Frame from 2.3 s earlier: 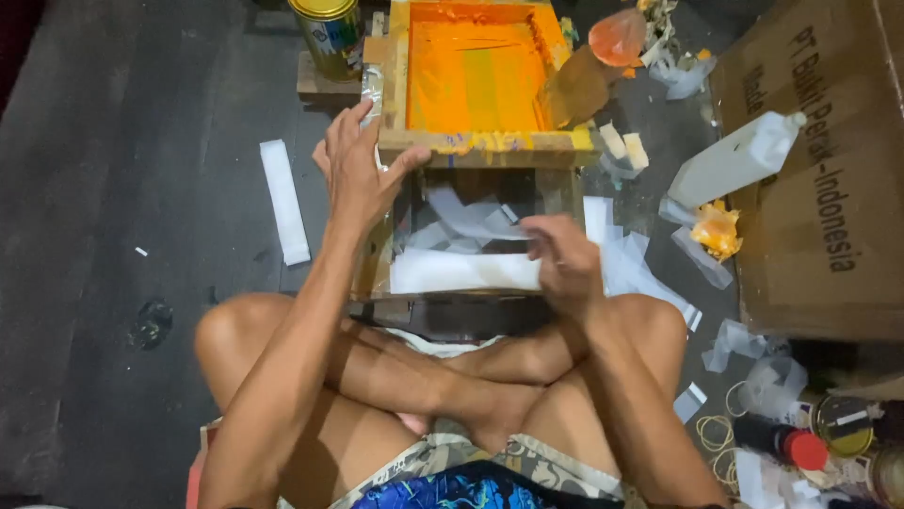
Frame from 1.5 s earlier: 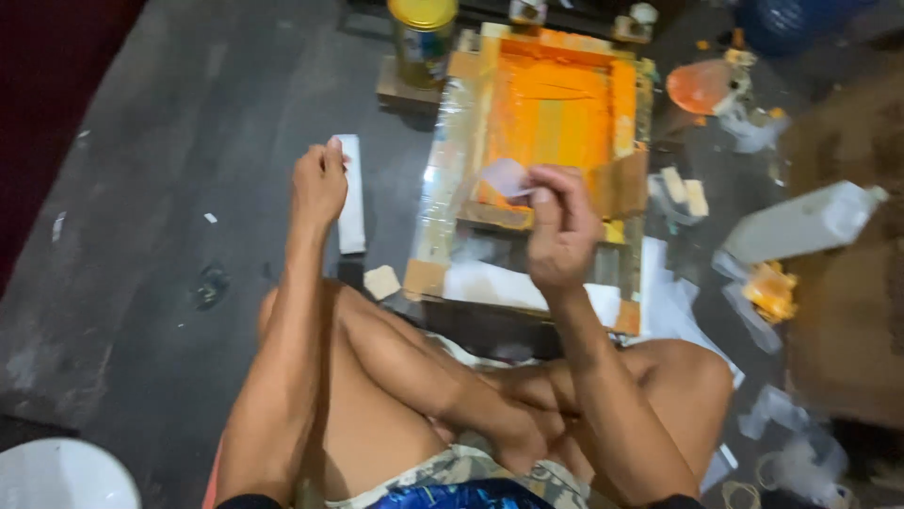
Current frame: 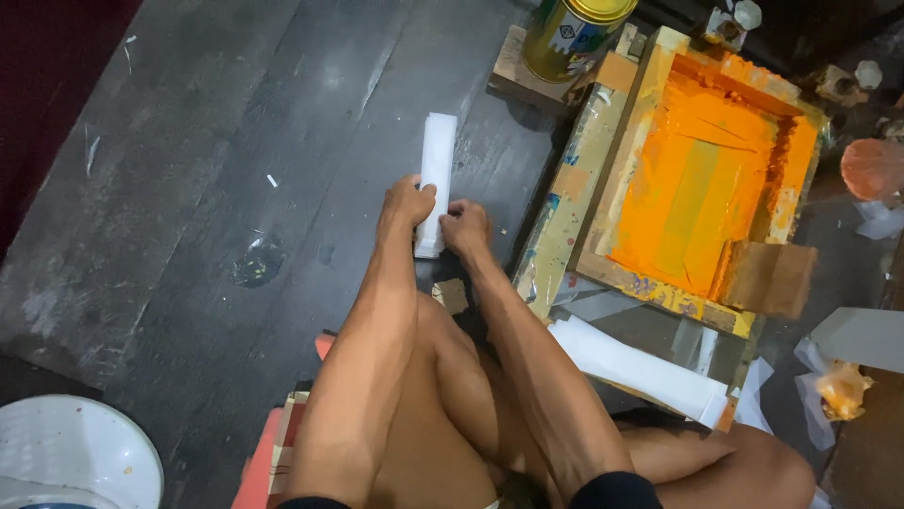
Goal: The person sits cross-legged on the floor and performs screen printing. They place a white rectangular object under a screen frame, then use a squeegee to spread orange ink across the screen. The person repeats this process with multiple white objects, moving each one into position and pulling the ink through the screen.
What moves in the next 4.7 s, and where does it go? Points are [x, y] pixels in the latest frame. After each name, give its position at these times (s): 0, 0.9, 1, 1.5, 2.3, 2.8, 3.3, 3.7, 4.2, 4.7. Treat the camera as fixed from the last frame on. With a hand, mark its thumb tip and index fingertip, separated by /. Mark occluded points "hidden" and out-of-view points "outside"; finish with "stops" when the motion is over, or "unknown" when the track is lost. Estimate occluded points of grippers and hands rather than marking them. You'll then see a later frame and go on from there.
wooden screen frame with orange ink: [702, 180] [702, 180] [702, 180] [702, 180] [702, 180] [702, 180] [702, 180] [693, 198] [778, 169] [800, 164]
translucent white strip: [436, 181] [457, 222] stops
translucent white strip: hidden [606, 390] [606, 390] [631, 398] [780, 362] [650, 415] [701, 416] [695, 399] [687, 320] [703, 288]
left hand: [428, 188]/[417, 181] [583, 368]/[592, 348] [579, 373]/[585, 352] [625, 369]/[623, 370] [619, 412]/[637, 374] [595, 387]/[603, 369] [618, 419]/[647, 343] [584, 304]/[574, 257] [708, 249]/[677, 210] [731, 234]/[688, 186]
right hand: [448, 219]/[451, 209] [654, 405]/[661, 388] [634, 403]/[649, 385] [654, 400]/[661, 393] [770, 424]/[746, 425] [678, 440]/[711, 432] [713, 471]/[772, 456] [769, 441]/[754, 415] [716, 396]/[713, 369] [647, 361]/[656, 328]

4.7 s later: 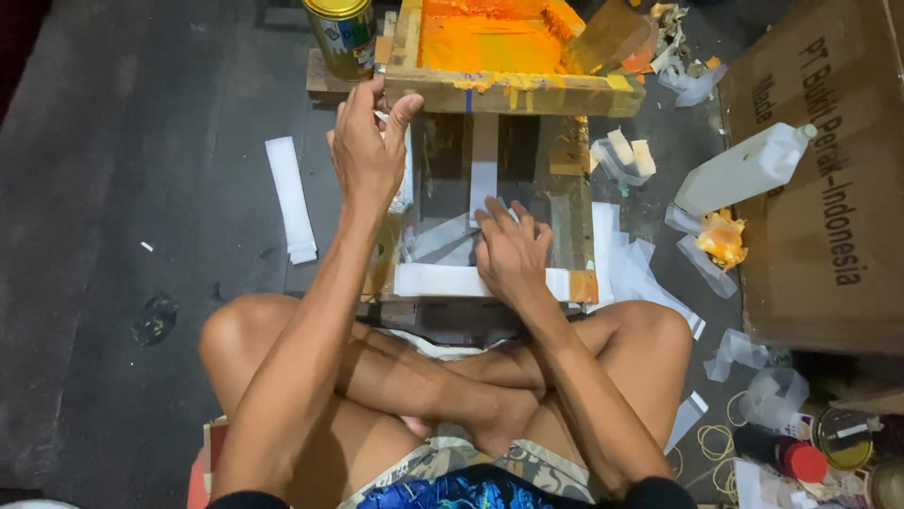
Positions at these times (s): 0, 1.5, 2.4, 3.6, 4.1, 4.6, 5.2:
wooden screen frame with orange ink: [497, 35] [497, 62] [485, 114] stops
wooden squeegee: [607, 37] [607, 37] [607, 37] [607, 37] [530, 77] [487, 57] [498, 169]
left hand: [420, 100]/[388, 82] [421, 125]/[394, 115] [435, 195]/[406, 178] [422, 148]/[413, 116] [429, 122]/[408, 93] [458, 130]/[458, 100] [454, 207]/[458, 197]
right hand: [483, 242]/[480, 213] [506, 257]/[488, 234] [525, 250]/[508, 233] [581, 224]/[600, 203] [532, 140]/[532, 121] [495, 118]/[488, 105] [504, 209]/[501, 187]

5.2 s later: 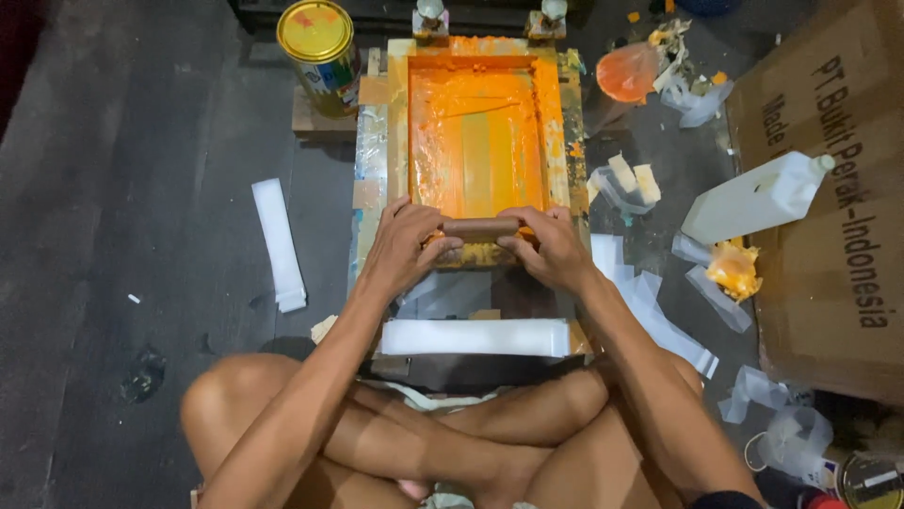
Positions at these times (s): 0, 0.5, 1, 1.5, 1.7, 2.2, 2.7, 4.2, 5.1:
wooden squeegee: [479, 228] [479, 119] [473, 141] [484, 214] [478, 193] [479, 89] [476, 188] [478, 144] [481, 186]
left hand: [450, 238]/[454, 226] [458, 153]/[445, 150] [440, 154]/[447, 142] [453, 230]/[446, 221] [452, 217]/[441, 209] [453, 121]/[445, 116] [443, 194]/[448, 181] [444, 161]/[452, 146] [455, 206]/[444, 201]
right hand: [502, 238]/[497, 215] [499, 155]/[508, 106] [490, 164]/[494, 143] [499, 228]/[505, 188] [498, 213]/[506, 165] [493, 125]/[506, 90] [491, 200]/[493, 186] [485, 169]/[494, 142] [503, 210]/[513, 160]

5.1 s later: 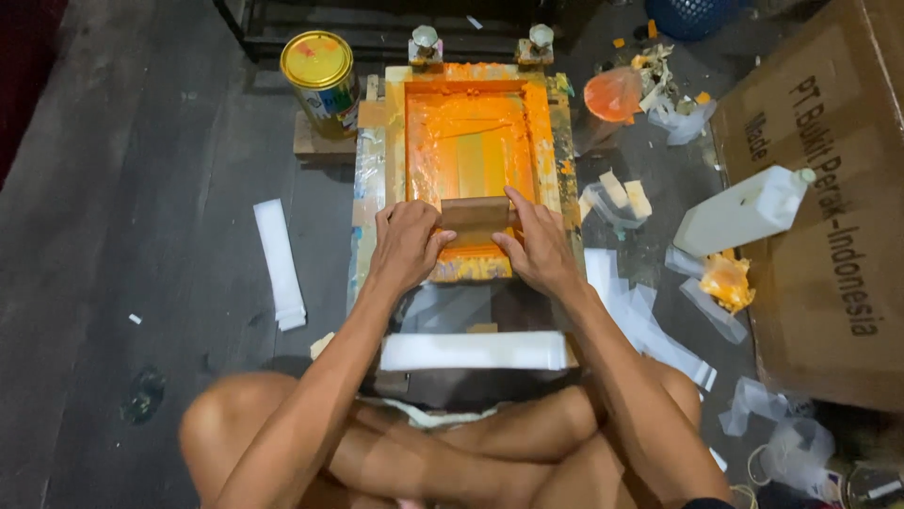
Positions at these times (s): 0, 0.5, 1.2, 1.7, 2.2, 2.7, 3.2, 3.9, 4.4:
wooden squeegee: [475, 216] [471, 134] [472, 226] [468, 201] [462, 132] [473, 216] [468, 208] [464, 151] [472, 224]
left hand: [451, 234]/[439, 228] [450, 148]/[437, 147] [439, 231]/[445, 214] [449, 226]/[434, 210] [448, 146]/[435, 127] [441, 227]/[442, 212] [448, 228]/[430, 217] [439, 157]/[435, 150] [438, 234]/[442, 220]
right hand: [497, 237]/[506, 189] [491, 158]/[502, 116] [479, 238]/[486, 215] [485, 217]/[493, 175] [478, 148]/[490, 124] [477, 223]/[486, 200] [482, 228]/[488, 183] [473, 160]/[482, 139] [480, 232]/[486, 208]

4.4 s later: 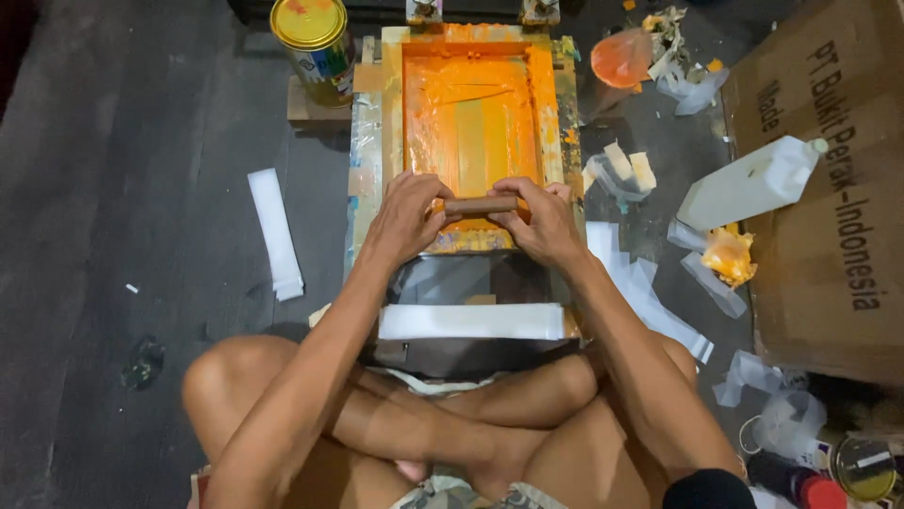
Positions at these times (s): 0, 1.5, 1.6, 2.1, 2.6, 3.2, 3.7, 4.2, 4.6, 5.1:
wooden squeegee: [480, 206] [474, 202] [476, 213] [479, 163] [477, 149] [482, 206] [480, 129] [478, 154] [487, 207] [557, 172]
left hand: [445, 216]/[449, 202] [438, 210]/[447, 192] [440, 222]/[448, 205] [459, 175]/[444, 172] [441, 154]/[452, 138] [457, 220]/[449, 211] [459, 143]/[447, 134] [446, 158]/[452, 143] [456, 221]/[453, 199] [449, 207]/[413, 167]
right hand: [489, 215]/[496, 190] [489, 209]/[496, 184] [490, 220]/[497, 196] [499, 183]/[505, 134] [490, 160]/[500, 142] [503, 217]/[503, 196] [503, 147]/[510, 95] [491, 163]/[494, 143] [502, 218]/[505, 201] [559, 183]/[579, 200]

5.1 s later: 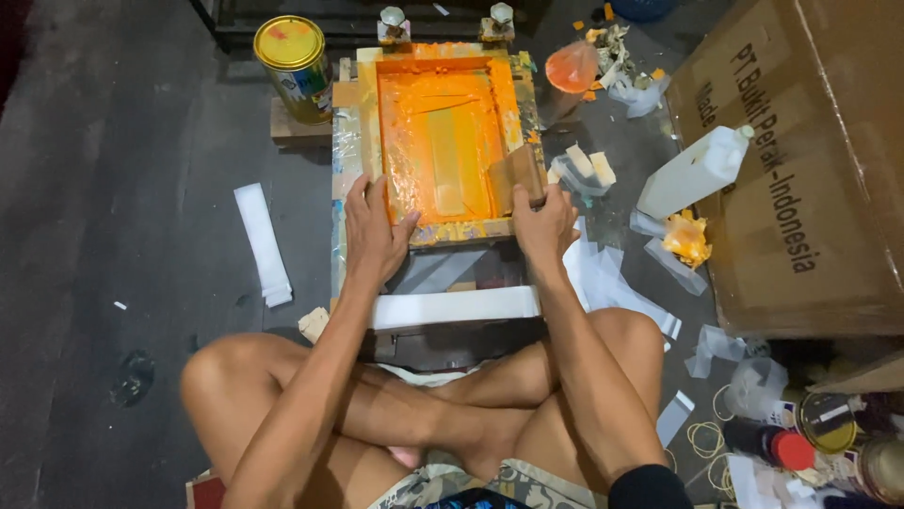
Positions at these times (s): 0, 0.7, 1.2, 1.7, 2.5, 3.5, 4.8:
wooden screen frame with orange ink: [444, 144] [445, 129] [440, 86] [439, 123] [445, 128] stops
translucent white strip: hidden [454, 228] [444, 190] [446, 280] [210, 205] [276, 230] [276, 233]
left hand: [420, 212]/[385, 178] [399, 219]/[363, 181] [382, 148]/[344, 124] [395, 223]/[360, 184] [188, 190]/[252, 220] [264, 232]/[258, 227] [276, 235]/[264, 231]
right hand: [517, 187]/[536, 202] [498, 269]/[492, 268] [451, 267]/[447, 255] [509, 259]/[488, 266] [243, 176]/[213, 177] [305, 239]/[308, 231] [295, 237]/[291, 227]

